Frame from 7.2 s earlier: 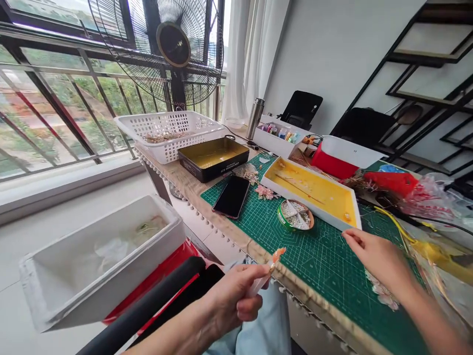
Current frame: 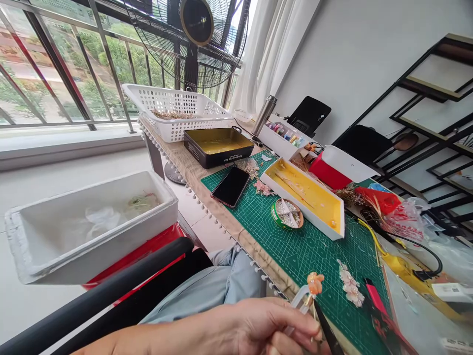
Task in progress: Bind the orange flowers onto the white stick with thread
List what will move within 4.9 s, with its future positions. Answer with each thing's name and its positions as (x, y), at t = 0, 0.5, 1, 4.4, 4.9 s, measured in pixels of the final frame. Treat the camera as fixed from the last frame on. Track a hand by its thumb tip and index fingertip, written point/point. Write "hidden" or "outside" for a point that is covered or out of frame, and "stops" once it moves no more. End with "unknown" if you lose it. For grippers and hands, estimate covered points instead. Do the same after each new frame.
white stick with orange flowers: (307, 294) (301, 289) (306, 316) (110, 179) (121, 183)
left hand: (321, 334)/(303, 338) (319, 346)/(300, 334) outside (120, 195)/(114, 194) (128, 195)/(121, 197)

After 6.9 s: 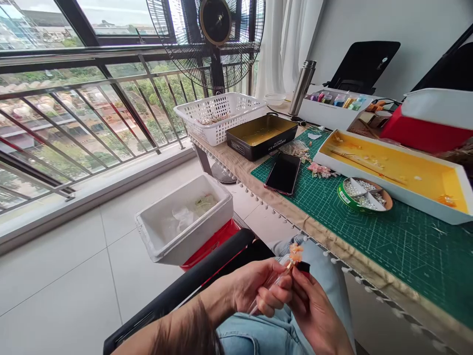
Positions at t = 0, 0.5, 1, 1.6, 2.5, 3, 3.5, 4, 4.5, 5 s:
white stick with orange flowers: (289, 265) (276, 256) (288, 257) (296, 269) (305, 277) (295, 263) (285, 254) (275, 245) (271, 240) (269, 238)
red lighter with black top: (302, 275) (302, 278) (303, 281) (312, 287) (323, 296) (309, 286) (289, 281) (282, 269) (280, 261) (278, 258)
left hand: (287, 275)/(280, 283) (275, 256)/(281, 261) (284, 256)/(276, 275) (295, 271)/(277, 288) (303, 280)/(284, 299) (290, 257)/(283, 289) (274, 261)/(272, 277) (267, 256)/(270, 269) (267, 252)/(266, 260) (268, 250)/(264, 257)
right hand: (293, 269)/(292, 273) (289, 266)/(286, 268) (289, 266)/(287, 269) (297, 278)/(296, 275) (309, 285)/(305, 282) (311, 270)/(296, 273) (286, 262)/(284, 279) (278, 249)/(275, 269) (276, 242)/(272, 261) (275, 244)/(274, 260)

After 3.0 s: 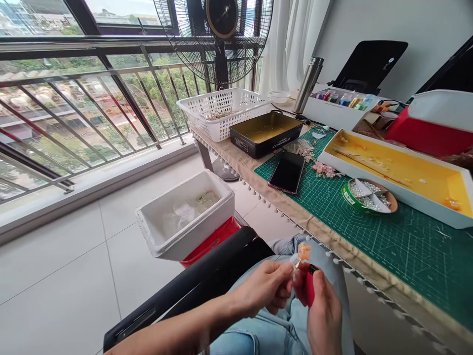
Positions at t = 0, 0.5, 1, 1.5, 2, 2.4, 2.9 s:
white stick with orange flowers: (299, 262) (287, 253) (277, 244) (273, 238) (271, 237) stops
red lighter with black top: (311, 285) (291, 280) (283, 268) (281, 259) (279, 256) stops
left hand: (294, 257)/(286, 287) (276, 260)/(274, 275) (269, 254)/(271, 267) (268, 250)/(267, 258) (270, 248)/(265, 255) (264, 245)/(265, 256) (263, 242)/(262, 252)
right hand: (314, 269)/(297, 272) (287, 261)/(285, 278) (280, 248)/(276, 267) (278, 241)/(273, 259) (277, 242)/(276, 259) (272, 241)/(272, 259) (273, 240)/(272, 258)

